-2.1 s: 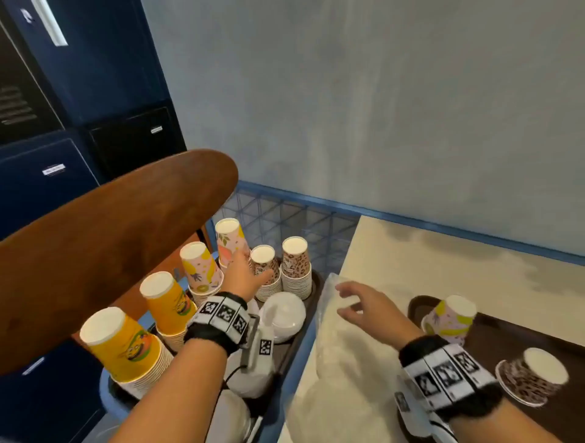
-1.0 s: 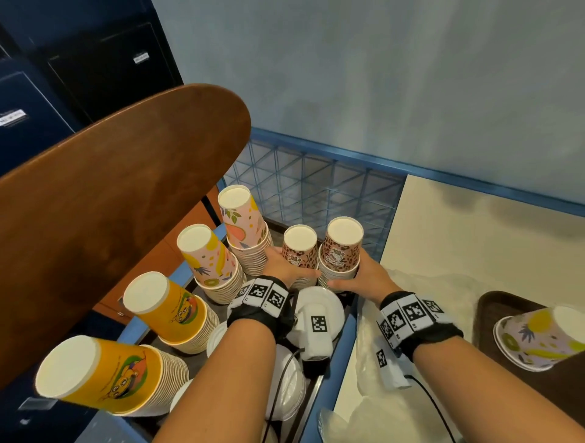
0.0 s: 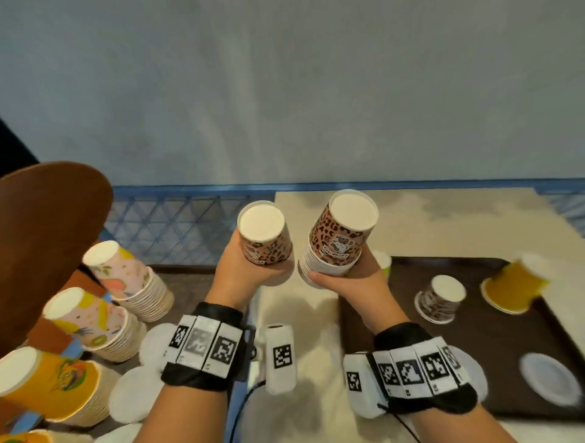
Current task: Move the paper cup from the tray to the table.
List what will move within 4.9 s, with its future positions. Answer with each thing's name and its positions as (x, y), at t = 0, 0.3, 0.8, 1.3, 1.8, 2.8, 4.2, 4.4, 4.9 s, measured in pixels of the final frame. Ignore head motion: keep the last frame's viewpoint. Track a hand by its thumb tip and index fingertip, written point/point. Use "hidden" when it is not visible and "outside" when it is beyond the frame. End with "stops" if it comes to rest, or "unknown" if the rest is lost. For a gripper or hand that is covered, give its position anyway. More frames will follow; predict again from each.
short stack of leopard-print cups: (266, 242) (390, 243) outside outside outside hidden hidden hidden hidden
tall stack of leopard-print cups: (339, 237) (507, 265) outside outside outside hidden hidden hidden hidden
tall stack of yellow cups: (57, 387) (57, 387) (57, 387) (57, 387) (57, 387) (57, 387) (74, 412) (70, 418) (23, 428)
shorter stack of yellow cups: (58, 386) (58, 386) (58, 386) (58, 386) (58, 386) (58, 386) (69, 373) (69, 374) (38, 372)
left hand: (301, 267)/(272, 224) (447, 283)/(390, 230) outside outside/(577, 280) outside/(569, 278) (262, 333)/(221, 302) outside outside outside
right hand: (309, 278)/(330, 237) (454, 305)/(479, 257) outside outside outside (294, 322)/(291, 267) (61, 442)/(63, 385) (74, 431)/(64, 383) (32, 436)/(40, 369)

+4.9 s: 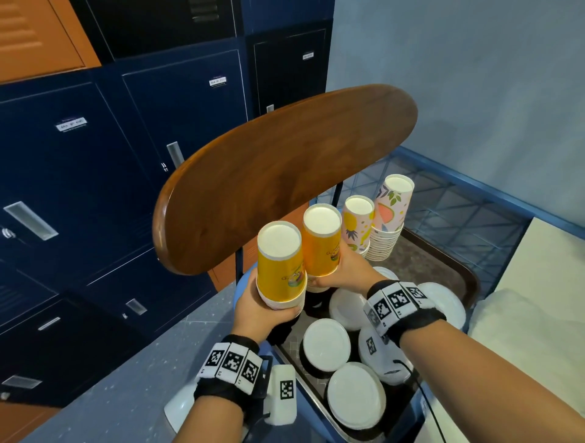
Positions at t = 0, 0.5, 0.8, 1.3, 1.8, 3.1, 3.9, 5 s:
tall stack of yellow cups: (281, 269) (373, 258) outside hidden hidden hidden hidden hidden
shorter stack of yellow cups: (322, 243) (455, 241) outside hidden hidden hidden hidden hidden
stack of pink pineapple-print cups: (357, 225) (357, 225) (357, 225) (357, 225) (357, 225) (357, 225) (357, 225) (339, 242)
stack of pink peach-print cups: (389, 216) (389, 216) (389, 216) (389, 216) (389, 216) (389, 216) (389, 216) (376, 219)
left hand: (306, 310)/(278, 268) (378, 321)/(357, 259) outside/(565, 342) unknown
right hand: (305, 283)/(314, 240) (396, 288)/(412, 228) outside unknown

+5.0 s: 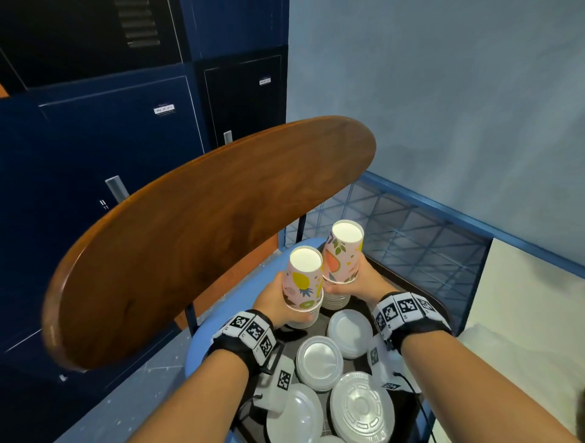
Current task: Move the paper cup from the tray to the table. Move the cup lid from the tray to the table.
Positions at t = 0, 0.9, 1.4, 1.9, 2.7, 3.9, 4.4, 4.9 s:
stack of pink pineapple-print cups: (303, 285) (290, 287) (307, 260) (502, 331) hidden hidden hidden hidden
stack of pink peach-print cups: (341, 259) (327, 264) (359, 234) outside hidden hidden hidden hidden
left hand: (315, 317)/(297, 280) (301, 324)/(285, 286) (317, 306)/(302, 251) (556, 442)/(514, 345) unknown
right hand: (316, 286)/(323, 257) (306, 300)/(311, 263) (327, 277)/(345, 233) (572, 397)/outside unknown

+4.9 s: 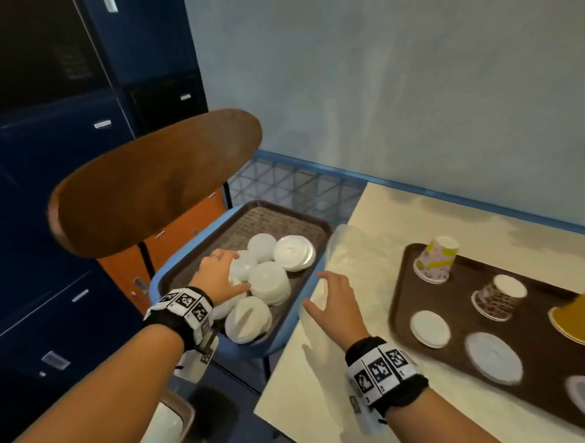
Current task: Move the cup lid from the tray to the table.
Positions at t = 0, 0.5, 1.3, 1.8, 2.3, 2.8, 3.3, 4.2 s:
stack of glossy white lids: (224, 306) (223, 297) (225, 302) (219, 303) (277, 285) (471, 375) (536, 436) (528, 430)
stack of plain white lids: (248, 320) (249, 321) (250, 322) (251, 320) (324, 309) (536, 416) outside outside
left hand: (250, 286)/(238, 257) (214, 311)/(222, 278) (228, 309)/(224, 284) (227, 305)/(225, 289) (291, 287)/(291, 275) (485, 356)/(488, 366) (551, 419)/(523, 409) (526, 405)/(507, 399)
right hand: (304, 299)/(317, 273) (232, 323)/(267, 307) (235, 313)/(273, 305) (238, 311)/(263, 300) (320, 297)/(327, 286) (558, 411)/(544, 393) outside outside

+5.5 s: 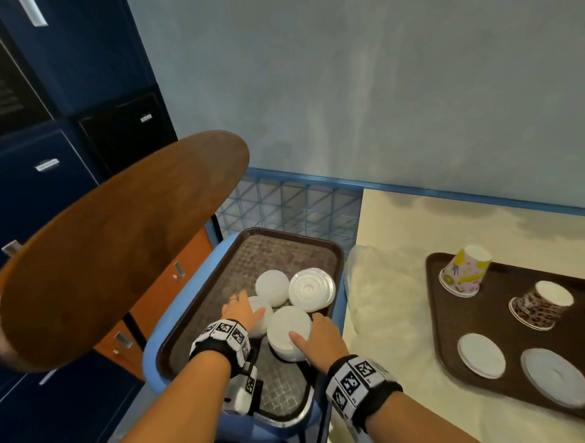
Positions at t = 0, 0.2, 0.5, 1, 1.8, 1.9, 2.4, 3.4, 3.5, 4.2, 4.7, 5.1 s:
stack of small translucent lids: (259, 316) (259, 320) (253, 328) (249, 335) (466, 408) (477, 417) (473, 419) hidden hidden hidden hidden hidden
stack of large white lids: (289, 332) (289, 334) (289, 338) (297, 356) (536, 435) (549, 442) (538, 441) hidden hidden hidden hidden hidden
stack of small white lids: (272, 287) (272, 287) (272, 287) (272, 287) (272, 287) (272, 287) (272, 287) (272, 287) (272, 287) (273, 296) (269, 299) (269, 300)
stack of clear ribbed lids: (312, 290) (312, 290) (312, 290) (312, 290) (312, 290) (312, 290) (312, 290) (312, 290) (312, 290) (304, 285) (306, 276) (310, 281)
flat translucent lid: hidden hidden hidden (301, 317) (301, 317) (301, 317) (301, 317) (301, 317) (301, 317) (301, 317) (301, 311) (300, 295)
left hand: (262, 306)/(242, 291) (265, 315)/(246, 302) (263, 323)/(239, 314) (263, 330)/(239, 321) (457, 387)/(446, 385) (469, 397)/(452, 388) (465, 398)/(449, 386) (300, 296)/(280, 268) (286, 291)/(268, 266) (279, 298)/(262, 284) (277, 301)/(256, 289) (278, 300)/(255, 289)
right hand: (289, 331)/(310, 322) (287, 333)/(312, 319) (282, 336)/(308, 330) (295, 349)/(298, 337) (554, 427)/(543, 411) (566, 433)/(554, 418) (562, 435)/(553, 419) (340, 322)/(358, 278) (314, 317)/(332, 270) (299, 304)/(308, 269) (298, 318)/(291, 288) (307, 270)/(310, 263)

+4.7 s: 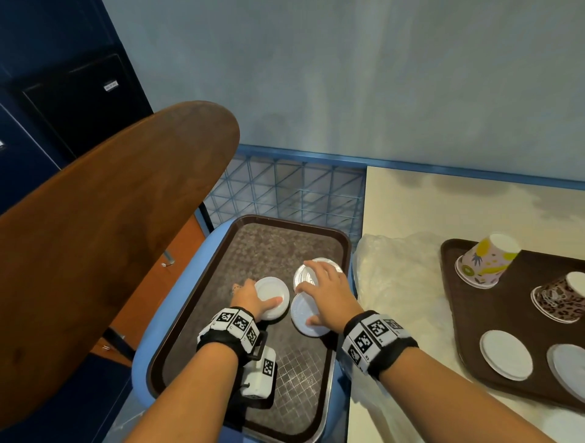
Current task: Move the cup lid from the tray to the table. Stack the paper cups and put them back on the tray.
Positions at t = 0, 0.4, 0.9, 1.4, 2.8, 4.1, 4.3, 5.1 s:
stack of small white lids: (271, 298) (270, 298) (267, 298) (269, 294) outside hidden hidden outside
stack of clear ribbed lids: (314, 274) (318, 280) (299, 297) (306, 294) outside outside stops
flat translucent lid: (309, 314) (306, 296) (304, 274) hidden hidden hidden hidden hidden
left hand: (280, 301)/(255, 286) (281, 299)/(255, 286) (277, 300)/(255, 288) (280, 292)/(259, 282) outside outside outside outside
right hand: (305, 321)/(296, 287) (313, 267)/(316, 257) (299, 279)/(302, 259) (308, 277)/(321, 268) outside outside outside outside

